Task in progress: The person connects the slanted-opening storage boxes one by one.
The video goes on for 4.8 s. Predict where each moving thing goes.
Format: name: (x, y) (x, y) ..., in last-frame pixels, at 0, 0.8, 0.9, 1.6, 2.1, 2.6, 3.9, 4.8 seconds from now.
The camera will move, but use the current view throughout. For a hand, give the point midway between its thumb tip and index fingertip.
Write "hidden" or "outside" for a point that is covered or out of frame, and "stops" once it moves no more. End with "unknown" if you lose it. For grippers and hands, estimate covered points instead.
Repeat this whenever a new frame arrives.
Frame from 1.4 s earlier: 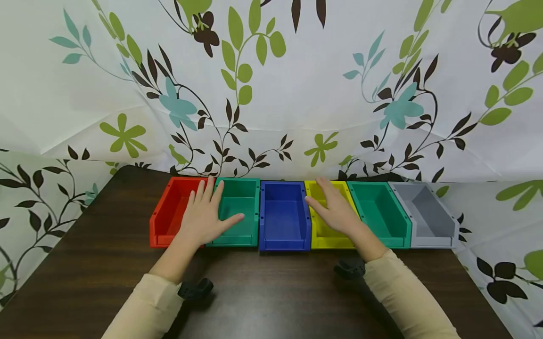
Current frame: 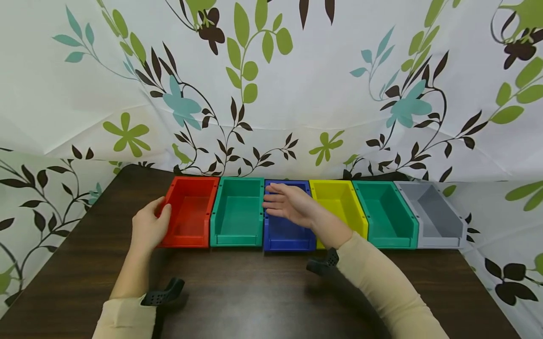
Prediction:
green storage box: (238, 212) (231, 211) (231, 211) (233, 203) (233, 203) (229, 199) (232, 201) (233, 205)
right hand: (266, 187) (249, 198) (249, 201) (252, 191) (253, 191) (248, 182) (200, 195) (201, 200)

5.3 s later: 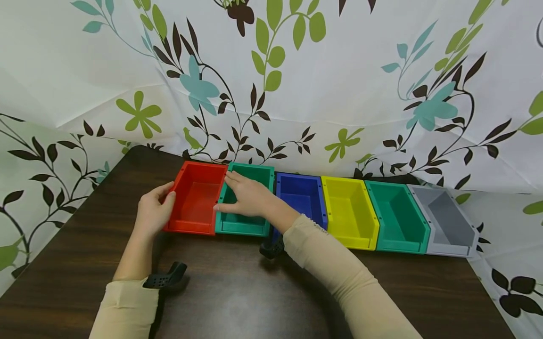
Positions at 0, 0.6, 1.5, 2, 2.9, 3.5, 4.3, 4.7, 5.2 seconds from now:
blue storage box: (301, 202) (301, 202) (301, 202) (301, 202) (301, 202) (303, 211) (293, 209) stops
left hand: (166, 187) (166, 187) (165, 187) (170, 188) (220, 192) (220, 192) (212, 191) stops

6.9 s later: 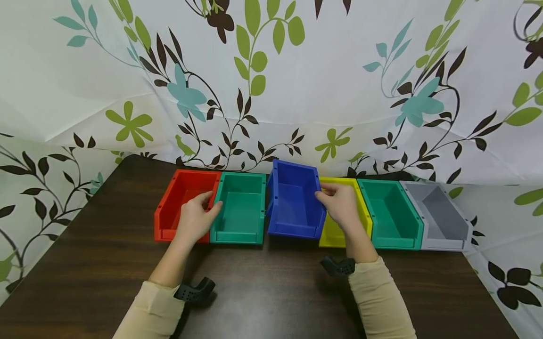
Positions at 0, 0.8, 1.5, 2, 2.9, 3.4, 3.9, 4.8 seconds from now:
blue storage box: (296, 200) (294, 202) (292, 201) (292, 202) (291, 206) (291, 208) (290, 208) (285, 211)
right hand: (317, 190) (312, 188) (264, 205) (264, 204) (261, 208) (261, 211) (261, 214) (337, 188)

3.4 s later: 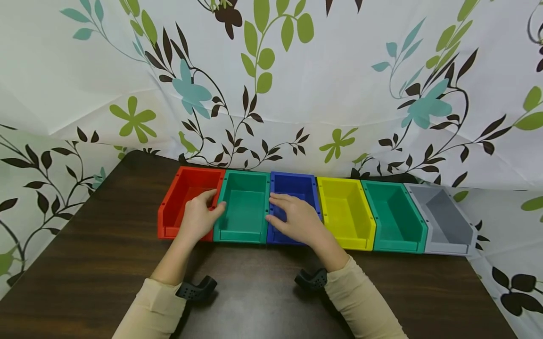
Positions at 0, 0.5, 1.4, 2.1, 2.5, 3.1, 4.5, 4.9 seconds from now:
red storage box: (190, 203) (190, 202) (184, 202) (168, 201) (159, 200) stops
green storage box: (243, 206) (243, 206) (238, 207) (222, 204) (214, 204) stops
blue storage box: (294, 208) (294, 208) (288, 211) (272, 208) (263, 207) stops
yellow storage box: (345, 213) (345, 213) (342, 214) (329, 213) (317, 211) (317, 211) (323, 197) (322, 198)
left hand: (215, 197) (215, 196) (208, 195) (190, 193) (181, 191) (226, 191) (235, 194) (234, 195)
right hand: (264, 210) (264, 214) (341, 189) (343, 188) (337, 195) (336, 198) (346, 186) (342, 187)

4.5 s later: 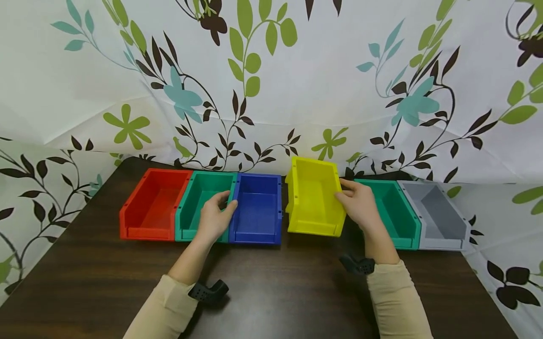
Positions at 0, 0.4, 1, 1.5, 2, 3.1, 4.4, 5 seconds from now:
yellow storage box: (316, 197) (314, 198) (312, 199) (309, 200) (310, 200) (313, 202) (311, 205) (310, 209)
right hand: (338, 185) (334, 186) (333, 187) (330, 185) (329, 185) (284, 206) (283, 209) (281, 213)

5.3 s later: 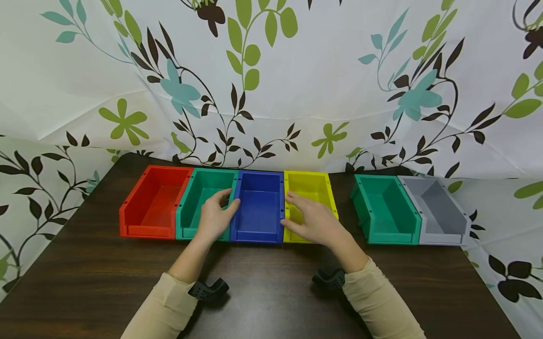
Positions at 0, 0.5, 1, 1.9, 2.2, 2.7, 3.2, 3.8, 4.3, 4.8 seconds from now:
red storage box: (155, 202) (155, 202) (148, 201) (117, 202) (115, 202) (115, 202) (113, 201) stops
green storage box: (207, 203) (207, 203) (199, 204) (170, 203) (169, 203) (169, 203) (167, 202) stops
blue storage box: (258, 206) (258, 207) (251, 206) (222, 204) (222, 203) (222, 203) (217, 203) stops
yellow storage box: (310, 207) (309, 208) (301, 209) (272, 205) (271, 204) (271, 204) (269, 205) stops
green storage box: (386, 209) (386, 209) (386, 209) (380, 210) (369, 207) (354, 207) (341, 208) (326, 206) (322, 198) (321, 196)
gray storage box: (434, 210) (434, 210) (434, 210) (434, 210) (425, 208) (407, 206) (400, 205) stops
left hand: (231, 196) (231, 196) (221, 195) (190, 191) (192, 189) (227, 191) (243, 201) stops
right hand: (281, 211) (280, 214) (328, 183) (397, 194) (385, 194) (368, 193) (352, 194) (346, 191) (345, 186) (344, 184)

